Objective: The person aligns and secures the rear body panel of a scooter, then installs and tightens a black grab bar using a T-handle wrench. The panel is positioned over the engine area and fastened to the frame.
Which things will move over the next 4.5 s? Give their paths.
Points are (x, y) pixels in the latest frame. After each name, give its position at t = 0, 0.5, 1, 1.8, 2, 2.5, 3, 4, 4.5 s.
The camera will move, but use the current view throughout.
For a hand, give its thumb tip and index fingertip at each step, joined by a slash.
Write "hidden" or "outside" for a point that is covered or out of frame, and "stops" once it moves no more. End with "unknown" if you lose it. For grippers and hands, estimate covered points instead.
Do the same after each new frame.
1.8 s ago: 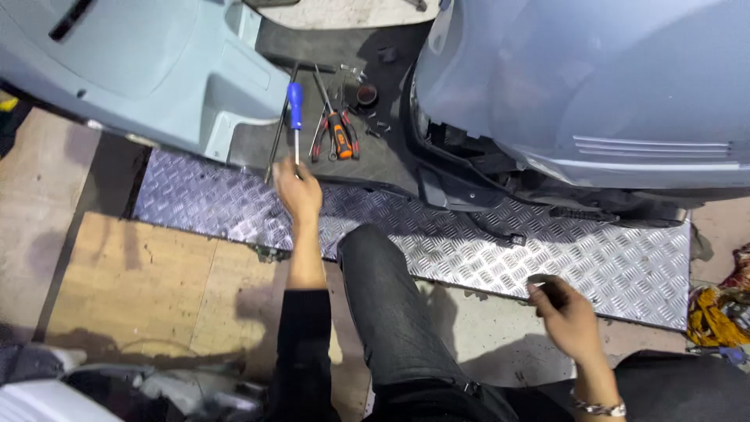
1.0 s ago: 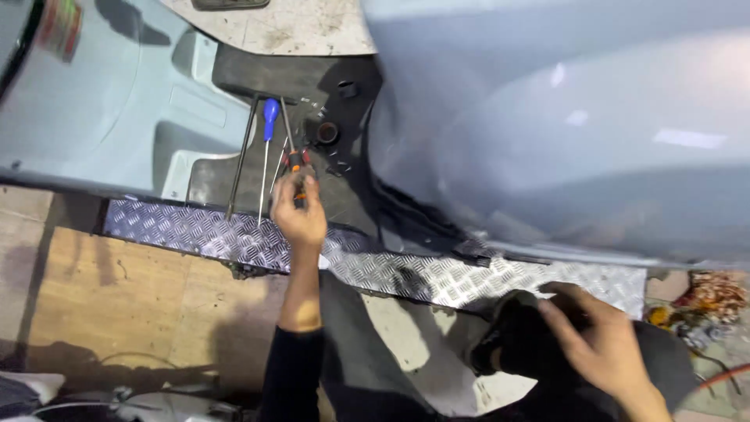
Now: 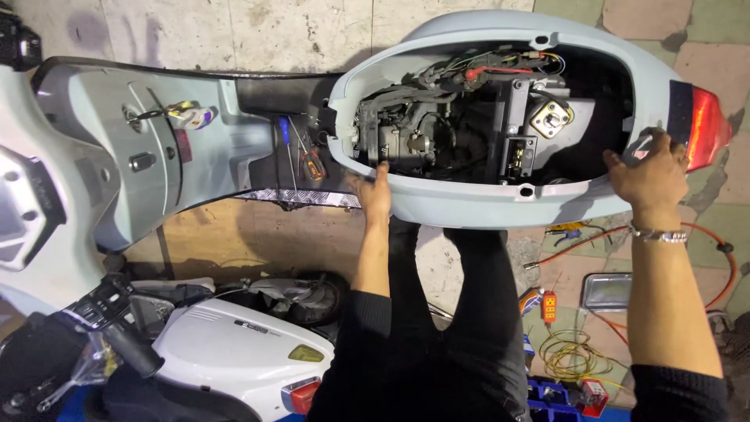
light blue scooter rear body panel with tail light: (516, 123) (500, 122) (497, 107) (490, 108) (497, 104) (501, 111) (489, 112) (496, 102) (521, 83)
left hand: (385, 165)/(347, 172) (378, 173)/(363, 173) (394, 174)/(351, 165) (375, 170)/(348, 159) (373, 173)/(348, 161) (376, 172)/(362, 168) (365, 175)/(367, 173) (591, 121)/(560, 130) (623, 101)/(597, 105)
right hand: (610, 156)/(655, 133) (623, 144)/(635, 86) (626, 139)/(650, 81) (587, 143)/(613, 82) (593, 134)/(621, 72) (587, 130)/(623, 81) (584, 118)/(609, 76) (688, 84)/(690, 99) (724, 57)/(730, 65)

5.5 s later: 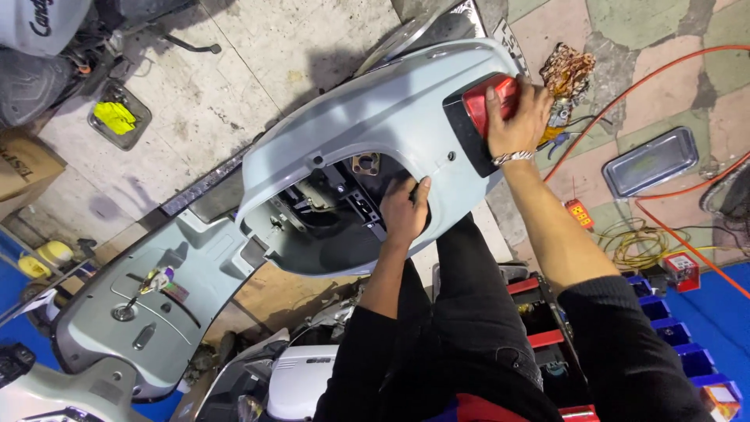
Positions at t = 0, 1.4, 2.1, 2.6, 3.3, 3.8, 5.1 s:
light blue scooter rear body panel with tail light: (381, 158) (274, 220) (234, 219) (255, 211) (326, 186) (334, 173) (353, 169)
left hand: (428, 183)/(424, 182) (273, 238)/(277, 228) (246, 235)/(259, 227) (276, 233)/(273, 228) (266, 179)/(259, 157) (257, 173)/(265, 152) (257, 175)/(269, 160)
right hand: (488, 89)/(521, 76) (224, 237)/(204, 229) (215, 230)/(199, 224) (211, 236)/(191, 220) (400, 240)/(436, 225) (389, 240)/(429, 215) (406, 188)/(439, 151)

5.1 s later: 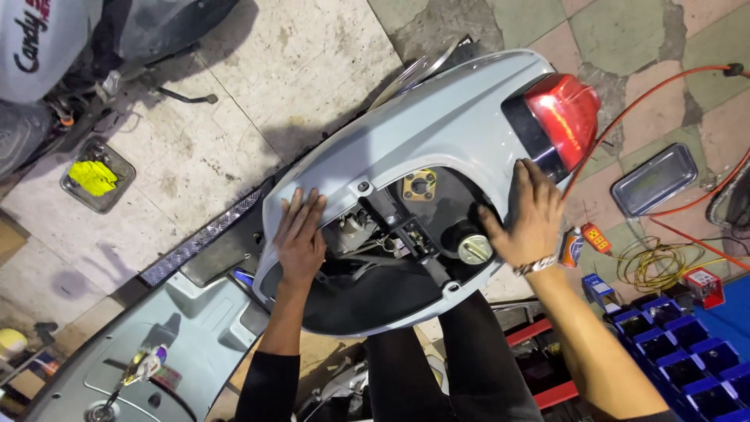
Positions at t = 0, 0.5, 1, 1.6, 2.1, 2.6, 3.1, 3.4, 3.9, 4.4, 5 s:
light blue scooter rear body panel with tail light: (422, 193) (425, 187) (422, 190) (451, 189) (409, 204) (410, 208) (415, 214) (413, 212) (413, 212) (444, 187) (417, 156)
left hand: (312, 214)/(326, 194) (324, 208)/(332, 191) (322, 207)/(329, 189) (319, 294)/(321, 285) (290, 274)/(290, 265) (284, 270)/(290, 265) (286, 269)/(290, 265) (281, 264)/(290, 259) (275, 260)/(267, 248) (346, 271)/(334, 263) (345, 290)/(350, 279)
right hand: (477, 208)/(514, 162) (491, 198)/(522, 167) (488, 202)/(510, 176) (310, 325)/(305, 290) (291, 321)/(282, 292) (264, 312)/(283, 271) (280, 290)/(282, 291) (272, 285)/(278, 282) (278, 288)/(288, 290) (323, 353)/(322, 318) (348, 322)/(346, 302)

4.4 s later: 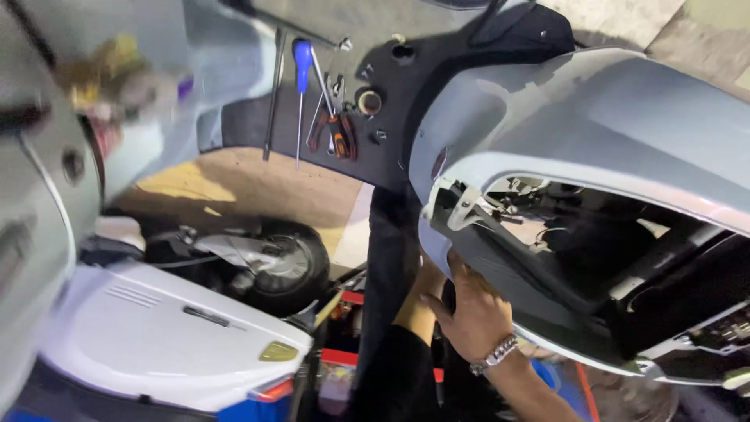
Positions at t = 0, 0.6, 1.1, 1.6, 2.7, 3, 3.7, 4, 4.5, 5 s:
light blue scooter rear body panel with tail light: (586, 217) (609, 172) (620, 177) (631, 161) (577, 185) (575, 204) (589, 170) (578, 138) stops
left hand: (433, 196)/(428, 175) (426, 218)/(426, 207) (429, 226)/(430, 214) (426, 216)/(430, 207) (482, 50)/(486, 35) (496, 59)/(523, 36) (378, 129)/(389, 120) (385, 212)/(415, 190) (384, 213)/(387, 200) (377, 257)/(374, 244)
right hand: (423, 297)/(454, 259) (457, 278)/(472, 255) (462, 281)/(476, 257) (457, 265)/(477, 245) (567, 168)/(546, 165) (584, 137)/(596, 143) (476, 174)/(515, 136) (420, 303)/(409, 229) (411, 311)/(393, 309) (392, 326)/(398, 313)

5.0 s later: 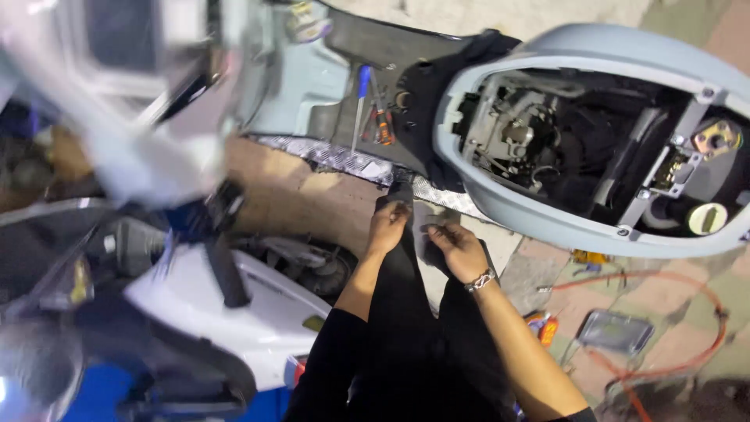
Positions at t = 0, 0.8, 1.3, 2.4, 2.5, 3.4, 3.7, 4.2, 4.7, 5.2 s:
left hand: (412, 214)/(409, 207) (184, 396)/(171, 398) (110, 404)/(119, 411) (620, 313)/(621, 290) (635, 304)/(637, 282) (644, 310)/(624, 271) (410, 185)/(398, 187) (377, 117)/(369, 112) (367, 103)/(371, 94) (366, 98)/(371, 92)
right hand: (428, 230)/(431, 235) (277, 413)/(285, 383) (309, 399)/(316, 372) outside outside outside (522, 242)/(524, 237) (373, 182)/(375, 175) (378, 181)/(380, 172) (372, 176)/(376, 170)

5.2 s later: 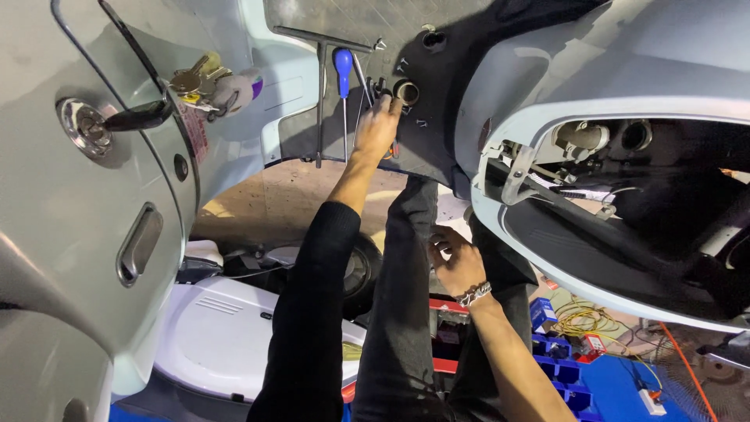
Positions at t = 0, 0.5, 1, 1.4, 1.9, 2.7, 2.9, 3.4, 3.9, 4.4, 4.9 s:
small metal bolt: hidden hidden hidden (392, 111) (655, 341) outside outside outside outside outside outside
left hand: (393, 112)/(397, 103) (398, 117)/(403, 108) (384, 118)/(385, 113) (400, 120)/(390, 114) (679, 375)/(686, 360) outside outside outside outside outside outside
right hand: (428, 246)/(431, 234) (425, 243)/(428, 234) (432, 246)/(434, 234) (437, 243)/(441, 229) (655, 337)/(639, 321) outside outside outside outside outside outside

